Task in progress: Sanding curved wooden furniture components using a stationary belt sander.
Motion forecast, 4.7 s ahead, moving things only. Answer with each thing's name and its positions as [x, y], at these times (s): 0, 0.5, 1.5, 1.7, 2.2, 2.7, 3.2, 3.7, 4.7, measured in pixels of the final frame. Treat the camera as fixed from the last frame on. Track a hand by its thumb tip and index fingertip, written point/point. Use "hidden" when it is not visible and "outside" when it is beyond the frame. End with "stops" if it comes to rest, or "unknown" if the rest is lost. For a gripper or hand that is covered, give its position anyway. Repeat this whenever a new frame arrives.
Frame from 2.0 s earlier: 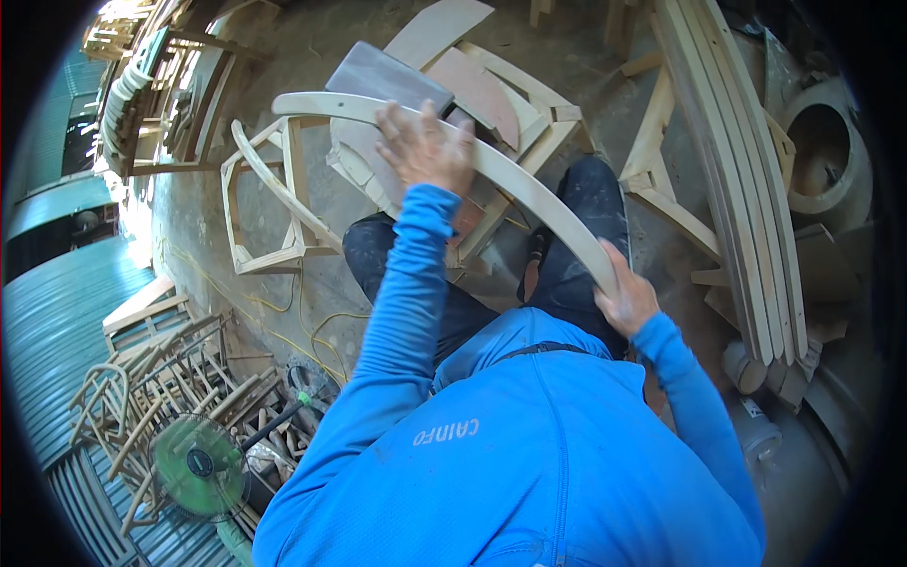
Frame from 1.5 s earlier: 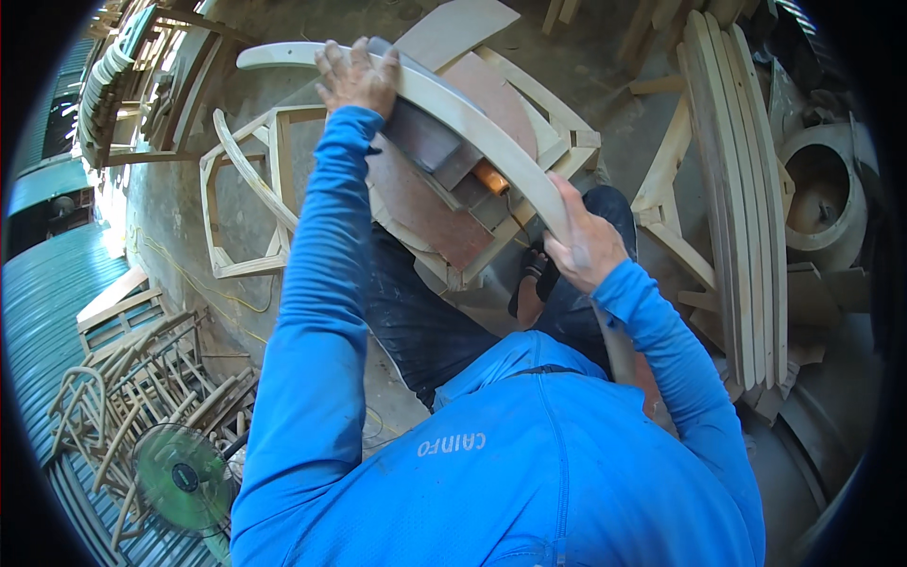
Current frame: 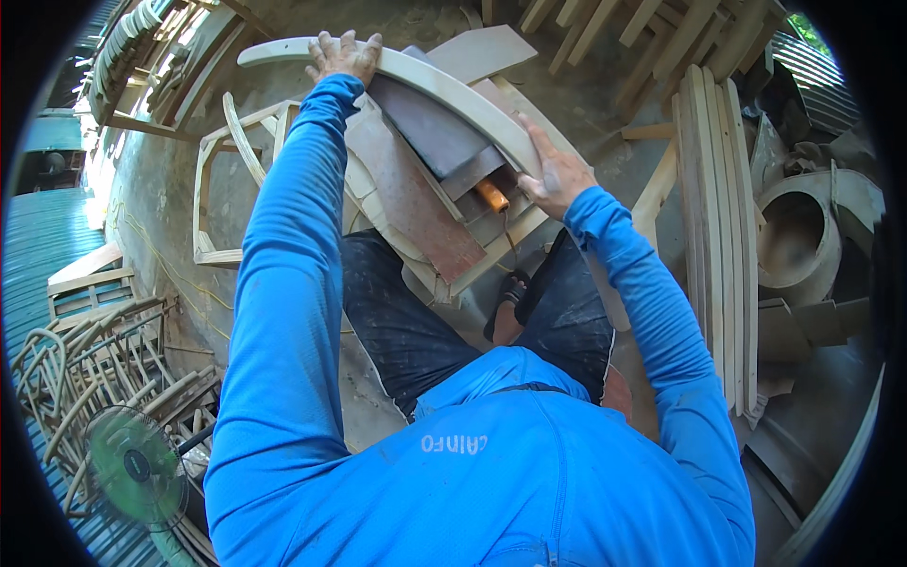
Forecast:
curved pale wooden slat: [475, 111] [505, 238] [452, 333] [469, 304] [466, 308] [465, 308] [466, 305] [466, 315] [464, 307]
left hand: [380, 40]/[349, 30] [454, 179]/[404, 147] [312, 293]/[313, 240] [416, 297]/[396, 258] [436, 316]/[399, 266] [430, 313]/[399, 267] [434, 311]/[404, 266] stops
right hand: [526, 179]/[527, 116] [588, 346]/[597, 311] [601, 346]/[605, 336] [610, 341]/[615, 331] [608, 344]/[610, 332] [602, 347]/[606, 333] [600, 349]/[605, 337] unknown

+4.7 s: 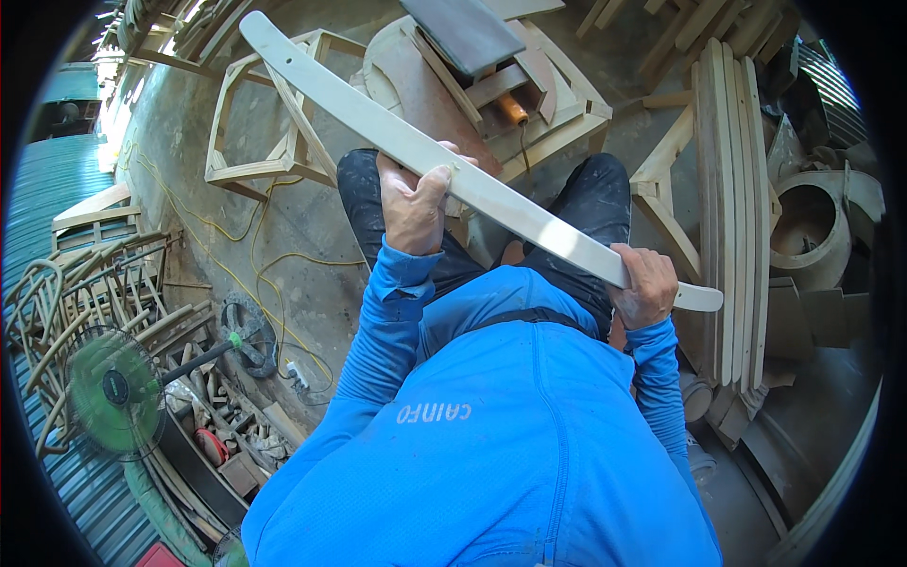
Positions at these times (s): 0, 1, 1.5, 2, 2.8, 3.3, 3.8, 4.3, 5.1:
left hand: [446, 171]/[422, 139] [449, 174]/[423, 141] [452, 177]/[421, 142] [445, 175]/[420, 141] [442, 179]/[425, 147] [455, 182]/[430, 150] [450, 184]/[430, 148] [451, 182]/[434, 151] [392, 148]/[417, 141]

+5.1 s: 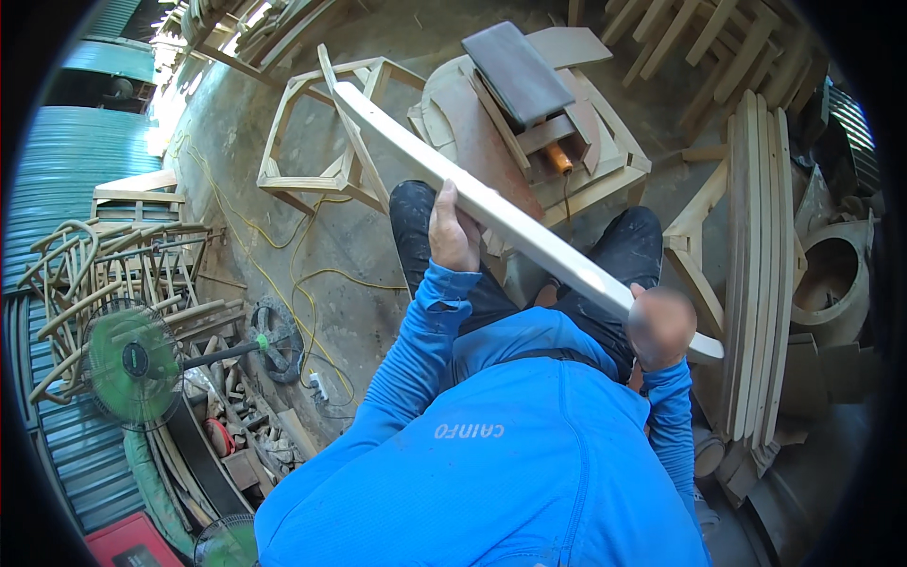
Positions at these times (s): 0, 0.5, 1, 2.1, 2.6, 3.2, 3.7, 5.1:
curved pale wooden slat: [519, 230] [536, 223] [538, 226] [586, 166] [578, 135] [590, 163] [576, 144] [556, 108]
left hand: [446, 185]/[469, 180] [481, 169]/[477, 146] [432, 132]/[447, 113] [517, 72]/[459, 47] [538, 65]/[517, 36] [558, 98]/[541, 65] [544, 89]/[519, 46] [423, 13]/[382, 4]
right hand: [633, 313]/[637, 286] [655, 323]/[662, 301] [682, 340]/[696, 340] [629, 286]/[659, 234] [595, 215]/[615, 165] [618, 265]/[632, 208] [615, 240]/[625, 185] [611, 207]/[613, 147]

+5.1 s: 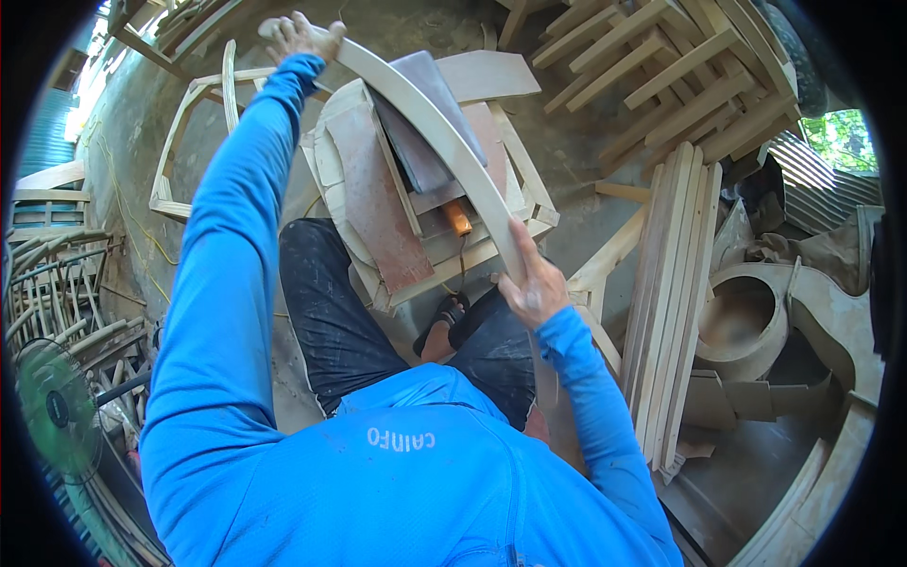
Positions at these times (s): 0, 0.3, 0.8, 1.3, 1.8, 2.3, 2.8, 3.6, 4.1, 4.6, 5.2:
curved pale wooden slat: [462, 160] [519, 252] [531, 266] [538, 292] [539, 286] [489, 185] [436, 106] [477, 183] [425, 99] [460, 159] [419, 88]
left hand: [335, 24]/[293, 8] [447, 111]/[401, 65] [474, 126]/[430, 76] [503, 181]/[459, 125] [502, 175]/[460, 119] [418, 64]/[378, 27] [345, 11]/[307, 1] [459, 118]/[419, 68] [396, 29]/[362, 2] [464, 128]/[432, 76] [437, 74]/[410, 31]
right hand: [508, 278]/[520, 218] [542, 407]/[570, 366] [542, 413]/[574, 378] [545, 446]/[580, 420] [548, 437]/[580, 409] [527, 354]/[557, 306] [482, 227]/[497, 159] [519, 383]/[542, 347] [486, 264]/[497, 213] [502, 343]/[529, 294] [482, 265]/[499, 218]

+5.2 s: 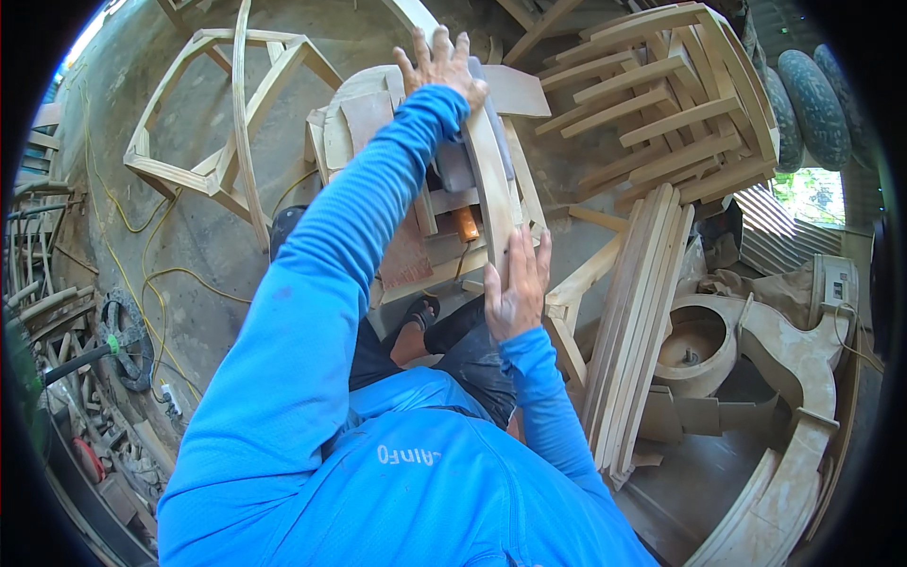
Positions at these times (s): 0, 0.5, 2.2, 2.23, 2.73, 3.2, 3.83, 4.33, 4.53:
curved pale wooden slat: [463, 92] [428, 26] [491, 340] [489, 340] [455, 268] [476, 274] [468, 292] [468, 296] [473, 329]
left hand: [475, 82]/[460, 33] [429, 2]/outside [489, 191]/[475, 136] [484, 186]/[467, 132] [397, 117]/[383, 79] [421, 152]/[413, 122] [427, 144]/[416, 126] [429, 139]/[417, 113] [456, 155]/[436, 112]
right hand: [492, 273]/[519, 231] [457, 147]/[481, 107] [542, 436]/[553, 428] [541, 435]/[552, 427] [525, 408]/[536, 392] [522, 419]/[533, 403] [516, 419]/[527, 404] [522, 419]/[535, 401] [529, 430]/[542, 410]

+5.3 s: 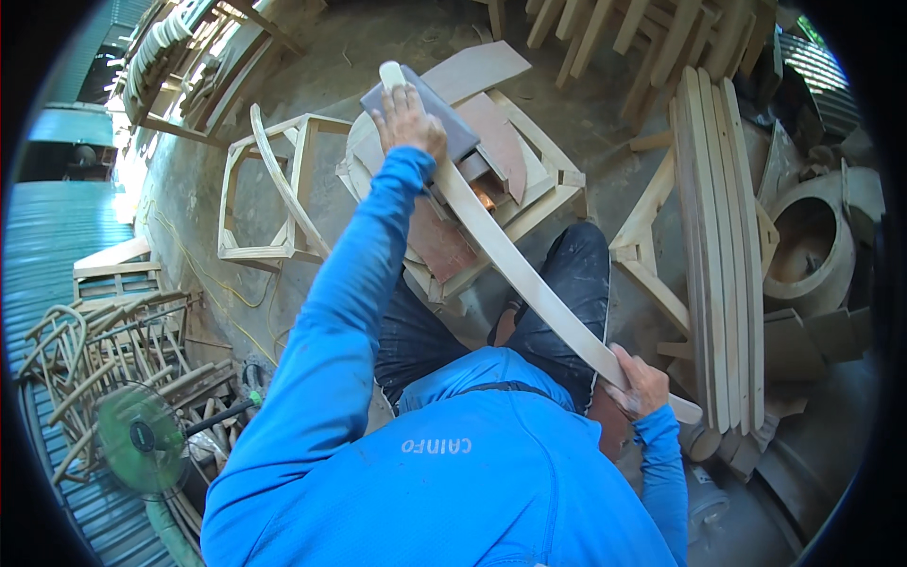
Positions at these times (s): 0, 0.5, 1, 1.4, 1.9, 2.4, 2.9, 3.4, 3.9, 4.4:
curved pale wooden slat: [513, 266] [498, 247] [512, 273] [458, 194] [428, 130] [478, 213] [440, 155] [398, 108] [432, 151] [380, 79]
left hand: [426, 117]/[405, 87] [408, 111]/[386, 82] [441, 137]/[417, 103] [383, 68]/[367, 45] [373, 42]/[351, 26] [444, 143]/[412, 109] [414, 95]/[388, 66] [388, 71]/[358, 54] [423, 106]/[388, 80] [387, 48]/[357, 32]
right hand: [606, 386]/[616, 347] [611, 373]/[611, 332] [618, 406]/[613, 371] [573, 324]/[557, 277] [479, 205]/[464, 156] [588, 351]/[583, 309] [567, 313]/[552, 269] [488, 212]/[470, 168] [535, 300]/[525, 264] [464, 201]/[444, 169]

